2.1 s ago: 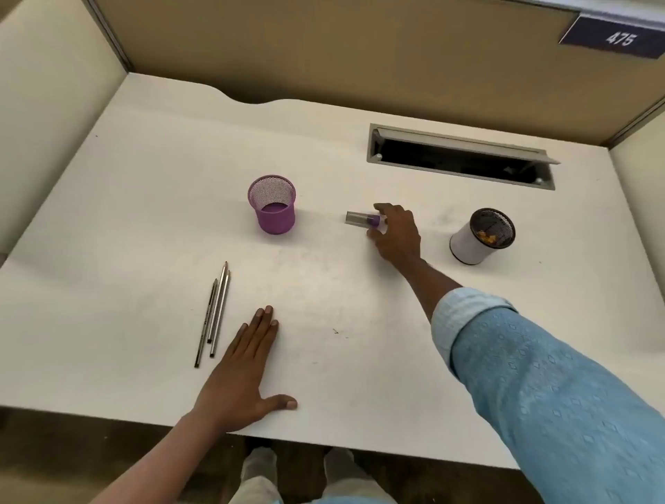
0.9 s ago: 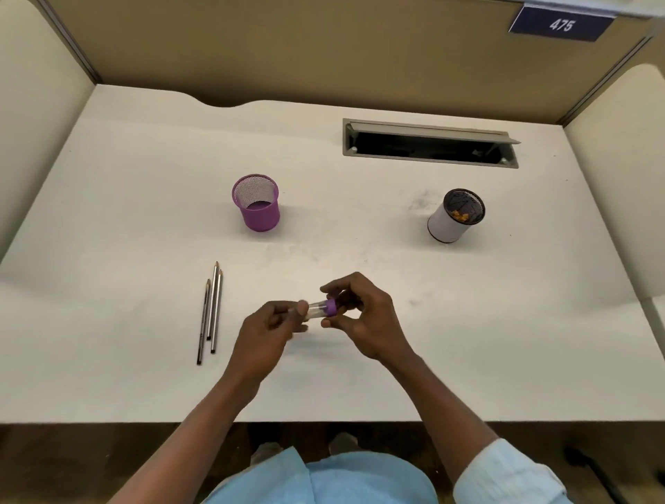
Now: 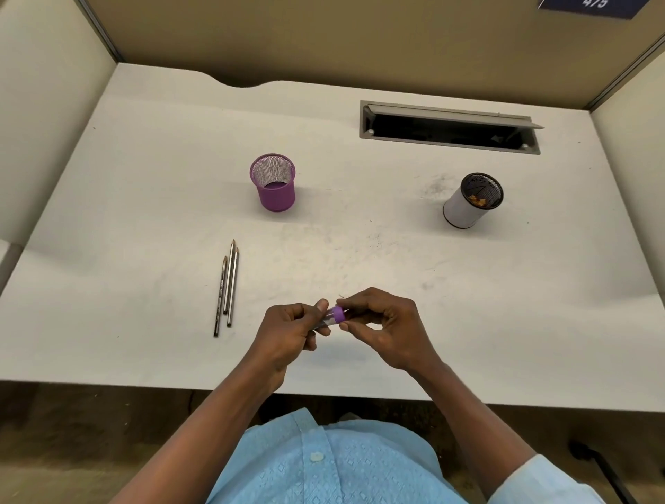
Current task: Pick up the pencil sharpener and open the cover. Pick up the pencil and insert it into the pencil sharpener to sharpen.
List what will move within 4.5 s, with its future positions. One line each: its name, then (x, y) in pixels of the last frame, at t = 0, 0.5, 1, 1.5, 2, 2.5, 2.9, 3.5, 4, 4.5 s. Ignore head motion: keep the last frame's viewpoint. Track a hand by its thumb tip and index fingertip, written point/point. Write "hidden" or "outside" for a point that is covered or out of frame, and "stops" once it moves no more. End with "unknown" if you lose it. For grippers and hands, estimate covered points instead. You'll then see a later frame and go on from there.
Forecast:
clear pencil sharpener with purple flip cap: (326, 319) (323, 319) (325, 329) (327, 328) (322, 331) (321, 333) (323, 334) (314, 339) (273, 340) (231, 346)
left hand: (323, 299)/(330, 317) (329, 319)/(324, 310) (327, 324)/(330, 324) (336, 334)/(329, 318) (330, 336)/(328, 323) (328, 344)/(323, 326) (331, 346)/(325, 327) (323, 351)/(317, 330) (282, 350)/(269, 331) (247, 354)/(229, 334)
right hand: (346, 320)/(344, 297) (345, 319)/(345, 306) (346, 325)/(338, 306) (345, 320)/(346, 311) (341, 321)/(338, 311) (337, 328)/(337, 315) (340, 327)/(339, 316) (345, 315)/(336, 308) (291, 292)/(295, 292) (224, 280)/(249, 273)

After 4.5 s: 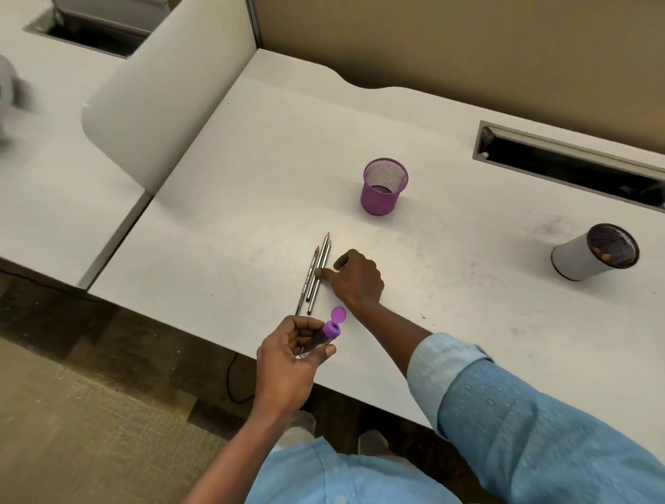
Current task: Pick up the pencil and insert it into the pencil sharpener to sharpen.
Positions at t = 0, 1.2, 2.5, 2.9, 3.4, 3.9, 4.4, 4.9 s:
clear pencil sharpener with purple flip cap: (321, 337) (359, 332) (388, 323) (391, 321) (394, 319) (399, 326) (387, 322) (399, 324)
silver and black striped pencil: (319, 279) (396, 284) (443, 333) (447, 338) (455, 337) (456, 351) (447, 344) (458, 351)
left hand: (334, 348)/(323, 325) (368, 344)/(361, 323) (389, 332)/(398, 317) (388, 329)/(395, 317) (394, 327)/(401, 317) (396, 334)/(406, 322) (392, 328)/(396, 320) (395, 334)/(404, 320)
right hand: (315, 269)/(338, 268) (395, 291)/(400, 290) (445, 339)/(448, 327) (445, 334)/(445, 337) (455, 335)/(458, 332) (453, 344)/(453, 356) (450, 342)/(452, 337) (456, 347)/(454, 359)

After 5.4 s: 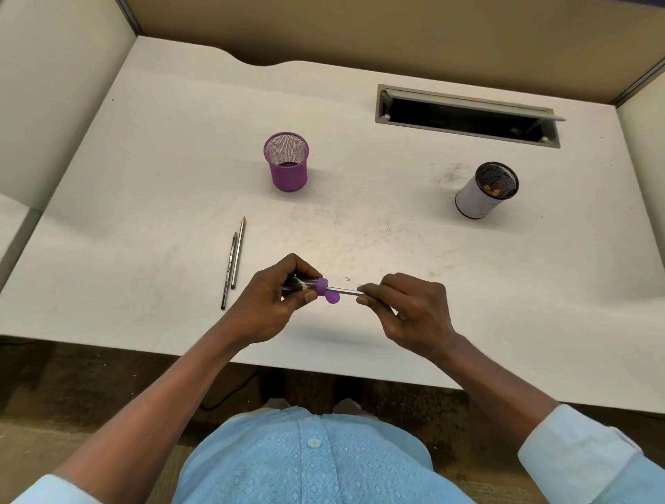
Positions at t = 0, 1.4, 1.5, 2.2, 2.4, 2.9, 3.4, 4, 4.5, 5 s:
silver and black striped pencil: (361, 294) (363, 302) (367, 305) (361, 297) (365, 306) (365, 297) (367, 307) (363, 297) (363, 304) (362, 295)
right hand: (363, 291)/(365, 288) (363, 296)/(365, 311) (369, 302)/(371, 320) (362, 290)/(365, 295) (363, 300)/(366, 316) (365, 295)/(365, 290) (365, 304)/(363, 316) (360, 294)/(360, 297) (360, 312)/(367, 301) (358, 290)/(359, 300)

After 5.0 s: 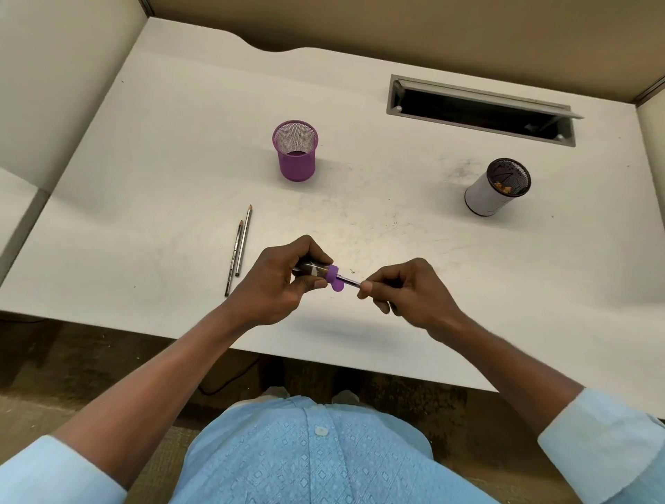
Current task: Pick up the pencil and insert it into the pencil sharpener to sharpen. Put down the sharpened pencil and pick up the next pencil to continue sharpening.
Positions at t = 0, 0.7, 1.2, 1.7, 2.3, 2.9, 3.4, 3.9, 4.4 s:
clear pencil sharpener with purple flip cap: (317, 271) (327, 279) (324, 276) (334, 285) (302, 271) (323, 304) (321, 305) (301, 307) (266, 314)
silver and black striped pencil: (367, 288) (379, 296) (375, 284) (385, 305) (410, 297) (426, 281) (429, 273) stops
left hand: (318, 279)/(321, 265) (325, 287)/(328, 269) (327, 283)/(326, 267) (333, 295)/(337, 277) (314, 279)/(306, 262) (336, 309)/(329, 298) (334, 309)/(328, 299) (315, 308)/(308, 299) (281, 315)/(271, 304)
right hand: (363, 282)/(363, 293) (376, 292)/(377, 313) (367, 286)/(371, 289) (377, 295)/(384, 321) (400, 282)/(392, 300) (424, 270)/(425, 271) (425, 265)/(429, 264) (367, 261)/(375, 255) (243, 236)/(271, 238)

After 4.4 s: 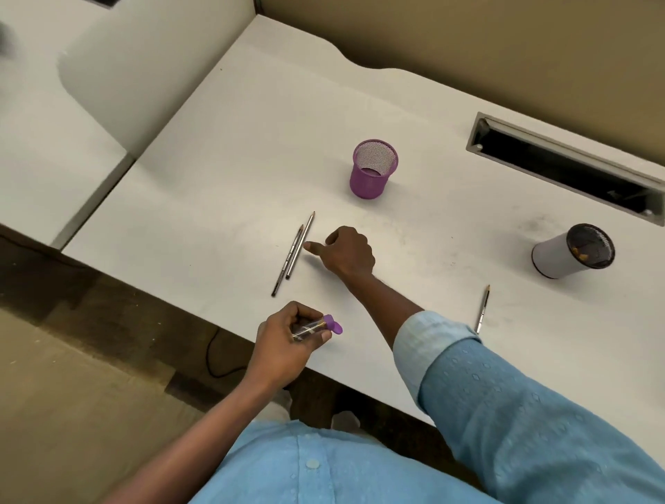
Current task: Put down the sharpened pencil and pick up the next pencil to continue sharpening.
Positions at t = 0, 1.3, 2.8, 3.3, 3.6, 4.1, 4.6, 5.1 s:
clear pencil sharpener with purple flip cap: (313, 327) (336, 337) (384, 325) (380, 319) (378, 323) (376, 323) (376, 325) (374, 329)
silver and black striped pencil: (300, 245) (358, 278) (444, 344) (434, 344) (429, 354) (426, 348) (428, 347) (423, 358)
left hand: (328, 332)/(320, 318) (351, 344)/(343, 328) (392, 336)/(395, 323) (383, 332)/(386, 319) (383, 338)/(385, 322) (379, 336)/(382, 322) (381, 338)/(382, 326) (377, 344)/(381, 329)
right hand: (304, 242)/(328, 250) (359, 277)/(361, 279) (444, 353)/(449, 342) (434, 341)/(435, 345) (425, 349)/(420, 365) (427, 339)/(424, 349) (425, 347)/(430, 348) (417, 360)/(418, 364)

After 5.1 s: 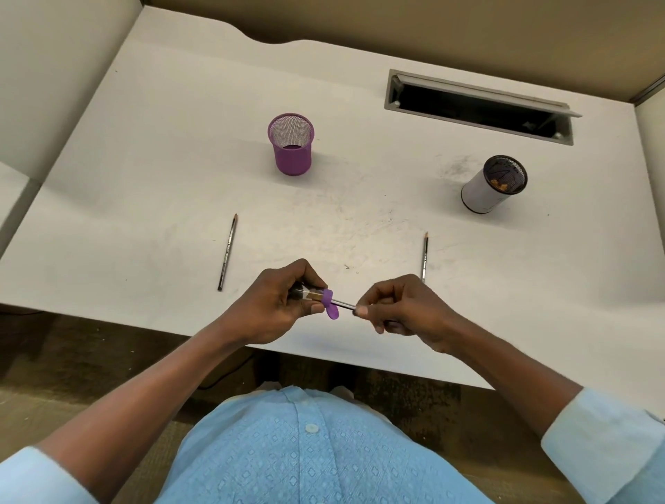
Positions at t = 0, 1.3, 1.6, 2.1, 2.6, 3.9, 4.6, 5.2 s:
clear pencil sharpener with purple flip cap: (313, 295) (316, 304) (314, 299) (319, 291) (317, 288) (330, 297) (311, 294) (324, 306)
silver and black striped pencil: (364, 311) (367, 318) (365, 307) (369, 308) (369, 291) (384, 317) (406, 299) (433, 281)
left hand: (319, 308)/(319, 293) (321, 315)/(321, 301) (322, 309)/(319, 296) (322, 302)/(321, 287) (327, 296)/(321, 285) (330, 302)/(335, 288) (325, 301)/(315, 289) (339, 314)/(328, 301)
right hand: (358, 313)/(361, 317) (359, 311)/(365, 331) (359, 310)/(368, 308) (361, 297)/(366, 317) (366, 285)/(373, 287) (373, 308)/(387, 328) (402, 286)/(392, 287) (428, 268)/(432, 269)

